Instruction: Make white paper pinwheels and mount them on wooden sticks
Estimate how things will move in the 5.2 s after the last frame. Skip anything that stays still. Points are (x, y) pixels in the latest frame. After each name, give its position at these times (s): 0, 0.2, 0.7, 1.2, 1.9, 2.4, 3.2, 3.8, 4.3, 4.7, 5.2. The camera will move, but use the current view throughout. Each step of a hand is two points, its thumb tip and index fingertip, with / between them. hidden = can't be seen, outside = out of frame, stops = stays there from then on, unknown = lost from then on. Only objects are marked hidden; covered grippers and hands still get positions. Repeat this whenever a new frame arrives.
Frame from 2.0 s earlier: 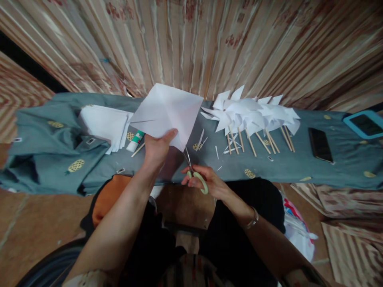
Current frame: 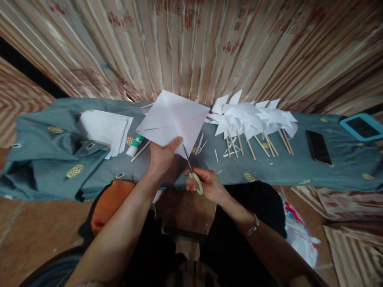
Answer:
white paper square with diagonal slits: (174, 121) (174, 122) (179, 126) (179, 127) (184, 130) (186, 132) (188, 133) (188, 134) (163, 123) (183, 151) (202, 161)
scissors with pale green handles: (191, 171) (192, 171) (193, 169) (193, 169) (195, 168) (197, 167) (197, 166) (196, 166) (207, 168) (233, 141) (234, 137)
left hand: (183, 137)/(173, 128) (181, 135)/(175, 134) (184, 140)/(178, 139) (184, 141)/(178, 136) (186, 144)/(181, 140) (189, 147)/(183, 143) (192, 148)/(187, 145) (191, 148)/(186, 144) (172, 137)/(164, 129) (181, 162)/(176, 154) (183, 159)/(185, 152)
right hand: (183, 181)/(184, 177) (183, 181)/(185, 177) (185, 179)/(185, 174) (185, 179)/(186, 173) (186, 177)/(187, 174) (187, 176)/(188, 175) (188, 173)/(189, 175) (188, 172)/(188, 175) (202, 176)/(199, 175) (229, 146)/(220, 143) (221, 142)/(223, 139)

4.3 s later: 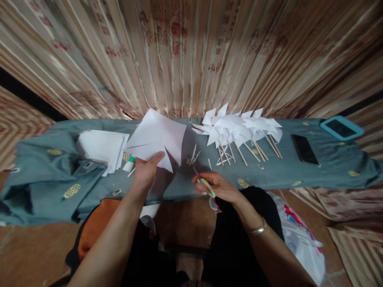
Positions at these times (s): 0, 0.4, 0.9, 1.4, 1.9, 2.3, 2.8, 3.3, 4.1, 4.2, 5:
white paper square with diagonal slits: (157, 140) (177, 164) (195, 171) (185, 157) (160, 138) (163, 138) (168, 139) stops
scissors with pale green handles: (200, 178) (221, 151) (223, 147) (220, 150) (202, 171) (189, 182) stops
left hand: (166, 151)/(159, 144) (176, 174)/(171, 167) (177, 171)/(179, 164) (181, 161)/(182, 159) (149, 145)/(151, 139) (152, 144)/(152, 137) (158, 145)/(156, 138) stops
right hand: (195, 186)/(194, 185) (217, 157)/(211, 153) (211, 153)/(214, 150) (208, 152)/(210, 151) (196, 177)/(192, 172) (182, 194)/(180, 187) stops

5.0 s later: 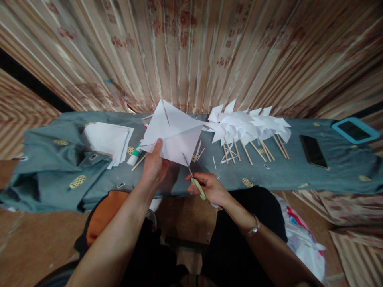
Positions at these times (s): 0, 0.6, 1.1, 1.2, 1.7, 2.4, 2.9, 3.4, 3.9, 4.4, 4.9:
white paper square with diagonal slits: (171, 134) (178, 138) (177, 137) (179, 139) (180, 140) (183, 141) (184, 142) (184, 142) (164, 136) (190, 170) (201, 152)
scissors with pale green handles: (193, 177) (195, 177) (194, 176) (194, 176) (195, 175) (196, 175) (197, 176) (196, 174) (207, 180) (222, 159) (227, 152)
left hand: (160, 141)/(160, 133) (166, 143)/(167, 137) (166, 143)/(167, 137) (168, 144)/(169, 137) (169, 145)/(170, 137) (171, 146)/(173, 140) (173, 147)/(175, 141) (172, 147)/(175, 142) (153, 141)/(154, 136) (183, 163)/(183, 162) (178, 153)/(192, 153)
right hand: (185, 192)/(185, 182) (185, 188)/(186, 181) (185, 187)/(186, 181) (185, 187)/(186, 181) (186, 186)/(187, 180) (186, 185)/(186, 179) (186, 182)/(187, 182) (186, 182)/(187, 181) (203, 190)/(199, 186) (211, 170)/(213, 158) (213, 157)/(216, 154)

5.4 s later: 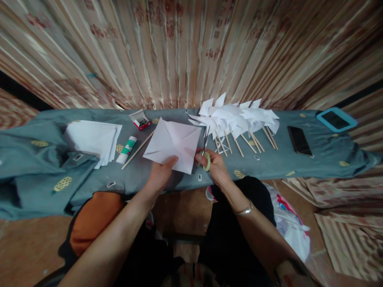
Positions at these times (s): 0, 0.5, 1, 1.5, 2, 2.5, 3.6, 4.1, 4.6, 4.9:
white paper square with diagonal slits: (174, 145) (155, 133) (163, 136) (160, 135) (160, 136) (161, 135) (170, 142) (171, 141) stops
scissors with pale green handles: (205, 151) (192, 173) (191, 172) (191, 172) (191, 172) (191, 171) stops
left hand: (179, 155)/(174, 145) (164, 144)/(152, 131) (171, 147)/(163, 135) (170, 147)/(161, 135) (169, 147)/(161, 135) (169, 147)/(162, 137) (175, 152)/(171, 145) (176, 152)/(172, 147) (179, 155)/(174, 145) (179, 154)/(175, 145)
right hand: (194, 157)/(195, 155) (186, 185)/(187, 183) (185, 184)/(187, 183) (185, 185)/(187, 183) (185, 184)/(186, 182) (184, 186)/(186, 181) (184, 184)/(185, 179) (184, 183)/(187, 180) (183, 181)/(184, 175) (183, 180)/(184, 172)

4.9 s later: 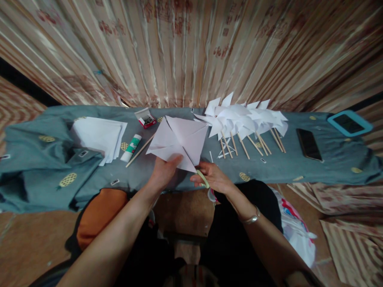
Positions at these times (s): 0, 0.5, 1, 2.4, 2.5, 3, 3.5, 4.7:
white paper square with diagonal slits: (178, 142) (179, 142) (178, 142) (178, 156) (177, 155) (177, 154) (172, 152) (172, 152)
scissors with pale green handles: (197, 170) (197, 170) (197, 169) (218, 151) (217, 151) (217, 151) (217, 153) (219, 156)
left hand: (184, 154)/(180, 145) (184, 155)/(180, 148) (183, 155)/(179, 146) (174, 168)/(182, 159) (179, 171)/(185, 162) (181, 171)/(184, 159) (180, 167)/(183, 160) (179, 172)/(184, 158)
right hand: (188, 181)/(188, 173) (188, 181)/(188, 172) (187, 181)/(188, 170) (222, 159)/(222, 153) (221, 159)/(222, 153) (221, 159)/(222, 152) (219, 160)/(222, 153) (176, 145)/(172, 139)

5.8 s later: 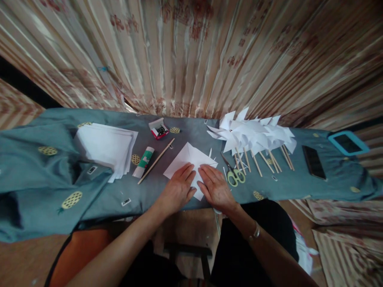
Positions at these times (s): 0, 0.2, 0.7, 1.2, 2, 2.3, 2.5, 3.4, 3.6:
green and white glue stick: (144, 161) (144, 161) (144, 161) (144, 161) (198, 166) (204, 159) (206, 154) (211, 157) (214, 156)
white glue stick cap: (138, 172) (138, 172) (138, 172) (138, 172) (185, 161) (188, 162) (187, 161) (153, 155) (146, 153)
left hand: (195, 188)/(197, 174) (195, 188)/(197, 174) (196, 189)/(198, 175) (200, 190)/(204, 176) (176, 154)/(181, 149) (194, 166)/(191, 159) (194, 164)/(191, 159) (161, 158)/(162, 151) (192, 183)/(197, 173)
right hand: (199, 183)/(198, 169) (201, 181)/(203, 166) (201, 182)/(204, 167) (161, 165)/(148, 160) (195, 173)/(191, 166) (204, 164)/(201, 156) (208, 156)/(206, 154) (213, 154)/(211, 156) (215, 153)/(211, 154)

